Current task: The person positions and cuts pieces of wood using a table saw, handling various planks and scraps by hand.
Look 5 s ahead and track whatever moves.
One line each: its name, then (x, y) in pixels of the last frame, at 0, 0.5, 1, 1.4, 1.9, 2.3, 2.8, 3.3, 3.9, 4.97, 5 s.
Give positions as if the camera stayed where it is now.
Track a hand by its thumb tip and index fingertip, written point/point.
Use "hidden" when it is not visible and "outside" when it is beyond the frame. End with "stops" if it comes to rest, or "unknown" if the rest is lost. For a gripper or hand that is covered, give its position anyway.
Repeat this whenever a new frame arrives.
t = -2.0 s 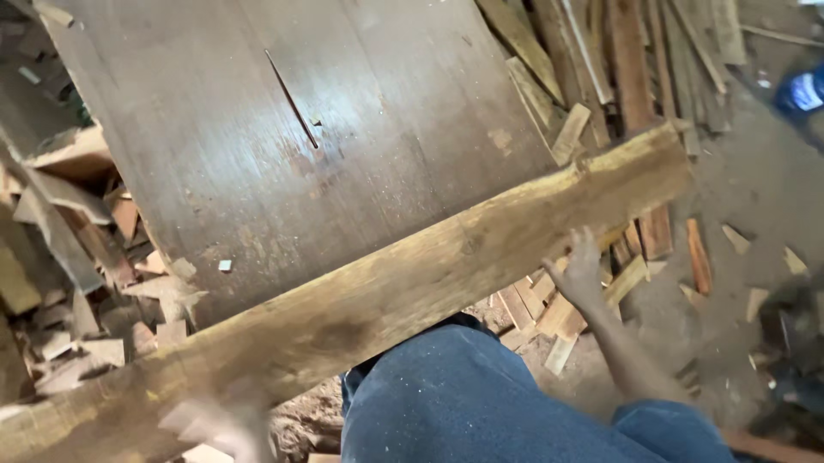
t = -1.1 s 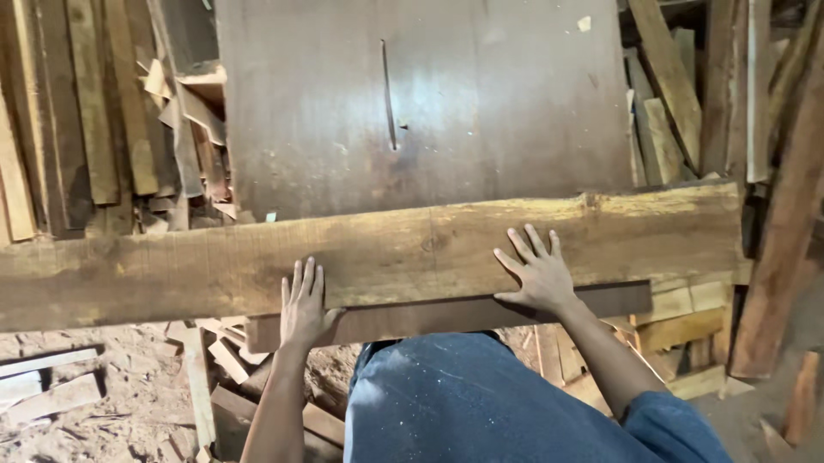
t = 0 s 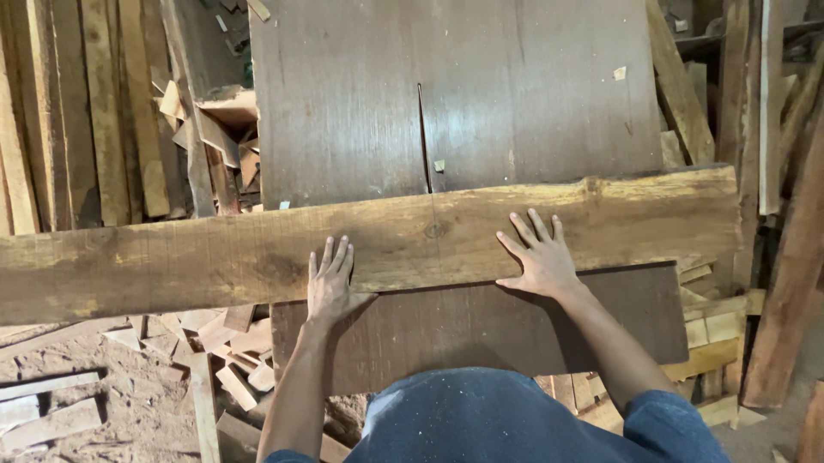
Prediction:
long yellow-streaked wooden plank: (367, 246) (367, 242) (368, 236) (370, 234) (377, 232) (376, 225) (381, 214) (387, 200) (390, 190) (297, 174) (303, 183)
left hand: (376, 293)/(348, 244) (376, 292)/(349, 243) (373, 285)/(346, 236) (374, 284)/(347, 235) (372, 279)/(344, 231) (373, 272)/(343, 224) (369, 264)/(338, 215) (368, 248)/(341, 201) (367, 239)/(340, 189) (322, 230)/(305, 169) (321, 239)/(305, 179)
right hand: (501, 285)/(500, 234) (499, 281)/(500, 230) (498, 276)/(498, 225) (497, 275)/(498, 223) (496, 272)/(497, 219) (496, 265)/(495, 213) (494, 255)/(494, 203) (495, 241)/(494, 190) (494, 233)/(495, 180) (573, 185)/(614, 156) (576, 187)/(618, 161)

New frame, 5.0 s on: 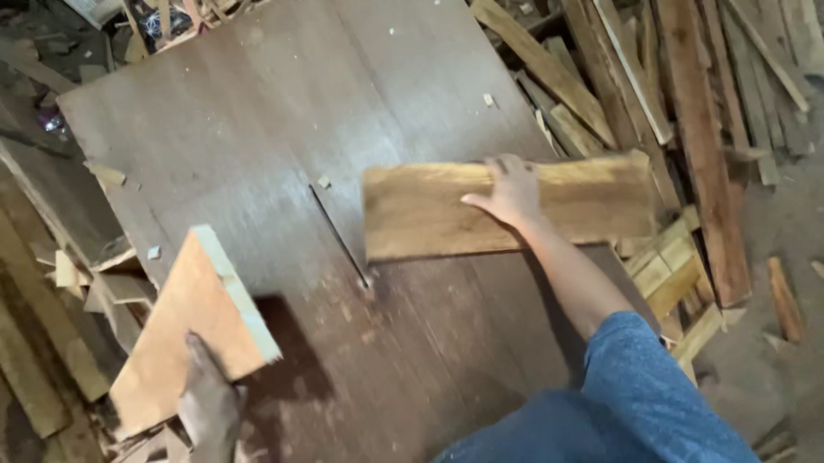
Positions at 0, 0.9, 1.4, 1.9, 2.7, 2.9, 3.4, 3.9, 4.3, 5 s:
long yellow-streaked wooden plank: (191, 328) (387, 407) (404, 408) (423, 394) (380, 367) (362, 348) (355, 334) (354, 329) (353, 321) (354, 304)
brown board with a wavy edge: (506, 207) (591, 250) (634, 216) (634, 216) hidden hidden hidden hidden hidden hidden
left hand: (239, 372)/(190, 324) (454, 418)/(443, 383) (510, 399)/(509, 368) (476, 449)/(454, 408) (382, 431)/(323, 403) (369, 406)/(310, 375) (365, 394)/(306, 360) (362, 387)/(304, 355) (360, 381)/(303, 348) (350, 370)/(295, 335)
right hand: (466, 200)/(489, 160) (634, 295)/(627, 302) (617, 317)/(598, 313) (641, 298)/(638, 272) (524, 336)/(504, 289) (492, 329)/(479, 273) (473, 322)/(454, 270) (473, 317)/(454, 263) (469, 313)/(454, 259) (461, 301)/(443, 246)

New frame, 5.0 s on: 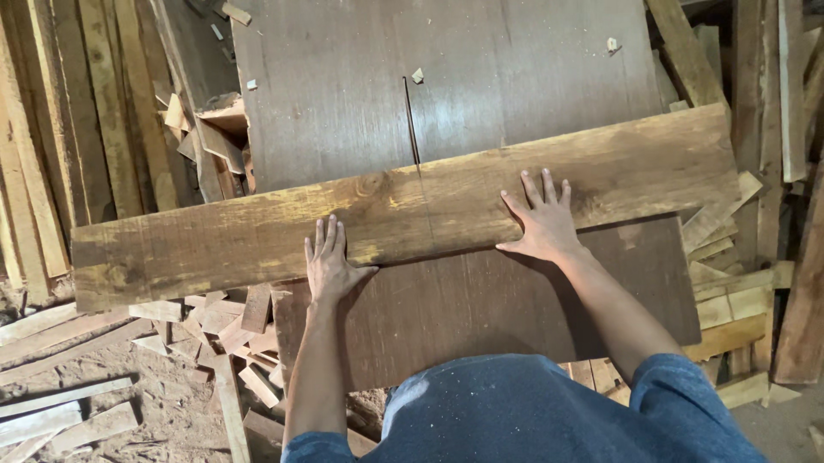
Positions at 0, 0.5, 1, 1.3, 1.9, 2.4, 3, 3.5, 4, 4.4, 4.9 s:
long yellow-streaked wooden plank: (402, 213) (412, 198) (417, 182) (418, 170) (253, 188) (264, 263) (357, 307) (403, 288) (392, 293) (482, 275) (522, 256)
straight brown board: hidden hidden hidden hidden (583, 133) (669, 273) (676, 246) stops
left hand: (376, 272)/(339, 222) (375, 257)/(339, 206) (373, 240)/(336, 188) (373, 231)/(335, 178) (366, 208)/(324, 162) (375, 309)/(340, 264) (361, 359)/(329, 341) (290, 330)/(292, 330) (218, 348)/(210, 342) (326, 348)/(306, 327) (374, 324)/(345, 284)
right hand: (501, 249)/(505, 191) (499, 237)/(505, 180) (498, 220)/(502, 163) (498, 211)/(503, 153) (506, 186)/(517, 126) (574, 284)/(609, 245) (600, 263)/(608, 256) (589, 304)/(588, 305) (522, 316)/(543, 288) (502, 315)/(521, 267) (510, 305)/(520, 251)

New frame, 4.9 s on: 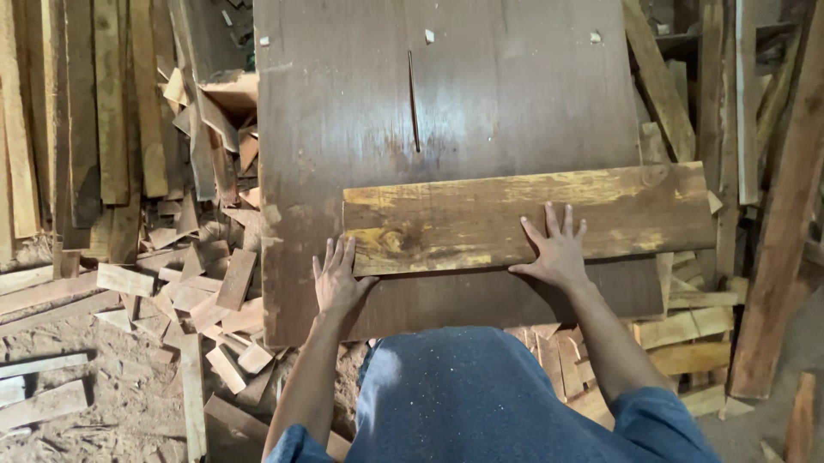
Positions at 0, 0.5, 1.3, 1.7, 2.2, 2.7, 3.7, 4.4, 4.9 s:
long yellow-streaked wooden plank: (528, 220) (526, 201) (529, 191) (530, 184) (532, 173) (531, 157) (566, 118) (628, 227) (641, 252)
knotty yellow wooden block: hidden hidden hidden hidden hidden hidden (388, 170) (425, 239) (446, 214)
left hand: (377, 280)/(352, 237) (373, 271)/(346, 227) (375, 263)/(346, 220) (374, 256)/(347, 213) (374, 243)/(347, 199) (371, 224)/(343, 181) (363, 245)/(335, 209) (412, 293)/(385, 252) (419, 262)/(402, 222)
right hand: (512, 270)/(525, 218) (509, 255)/(518, 202) (509, 245)/(519, 193) (509, 239)/(519, 187) (508, 228)/(518, 176) (505, 210)/(516, 158) (529, 117)/(556, 67) (606, 207)/(667, 199) (479, 258)/(482, 228)

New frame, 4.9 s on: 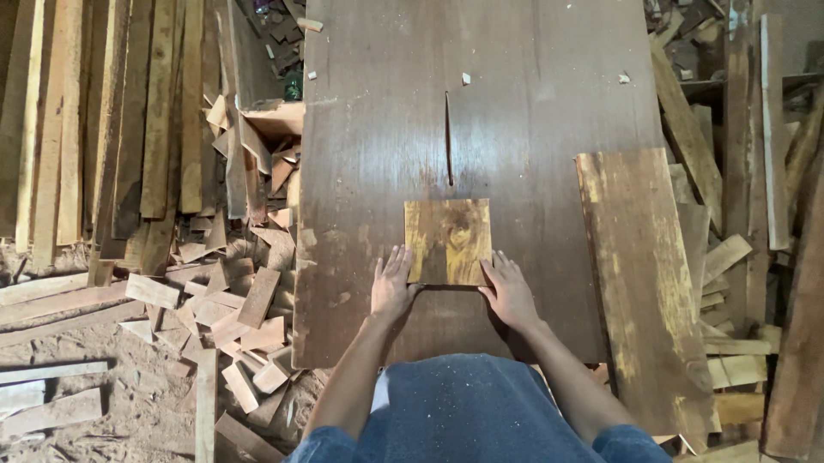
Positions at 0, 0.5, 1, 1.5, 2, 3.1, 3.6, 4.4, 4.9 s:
knotty yellow wooden block: (448, 242) (448, 226) (451, 215) (455, 188) (455, 142) (650, 223) stops
small yellow-streaked wood piece: hidden hidden hidden hidden hidden (460, 280) (461, 243) (455, 174) (500, 208)
left hand: (422, 287)/(407, 247) (422, 271)/(410, 232) (422, 262)/(413, 222) (421, 237)/(411, 197) (421, 191)/(411, 153) (427, 258)/(420, 253) (428, 225)/(420, 221) (423, 155)/(421, 148) (395, 183)/(394, 170)
right hand: (480, 288)/(485, 258) (482, 272)/(487, 243) (483, 263)/(486, 236) (482, 238)/(485, 211) (489, 198)/(483, 170) (549, 272)/(555, 265) (496, 251)/(495, 256) (492, 178)/(492, 187) (519, 221)/(521, 232)

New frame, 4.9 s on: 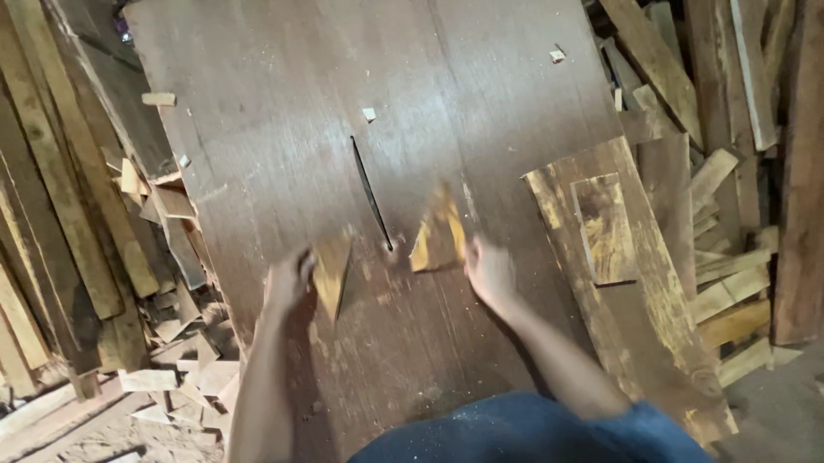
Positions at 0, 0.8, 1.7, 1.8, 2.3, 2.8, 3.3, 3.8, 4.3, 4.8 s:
knotty yellow wooden block: (604, 229) (604, 229) (604, 229) (604, 229) (604, 229) (573, 207) (491, 311) (413, 319) (400, 282) (389, 240)
small yellow-streaked wood piece: (438, 238) (410, 271) (405, 211) (414, 218) (355, 360) hidden hidden hidden hidden hidden
triangular wood wedge: (331, 273) (360, 327) (326, 256) (323, 275) (332, 377) hidden hidden hidden hidden hidden
thin wood offcut: hidden hidden (324, 170) (269, 120) (229, 66) stops
left hand: (313, 254)/(309, 237) (352, 340)/(355, 321) (327, 266)/(308, 262) (321, 275)/(303, 279) (326, 366)/(331, 366) (291, 367)/(289, 358) (386, 386)/(368, 370) (400, 335)/(372, 305) (381, 306)/(358, 266) (362, 266)/(347, 229)
right hand: (461, 247)/(468, 256) (438, 287)/(428, 274) (423, 230)/(417, 216) (429, 238)/(427, 221) (451, 374)/(447, 354) (569, 246)/(605, 232) (532, 325)/(533, 298) (465, 299)/(449, 279) (452, 273)/(435, 250) (440, 243)/(425, 217)

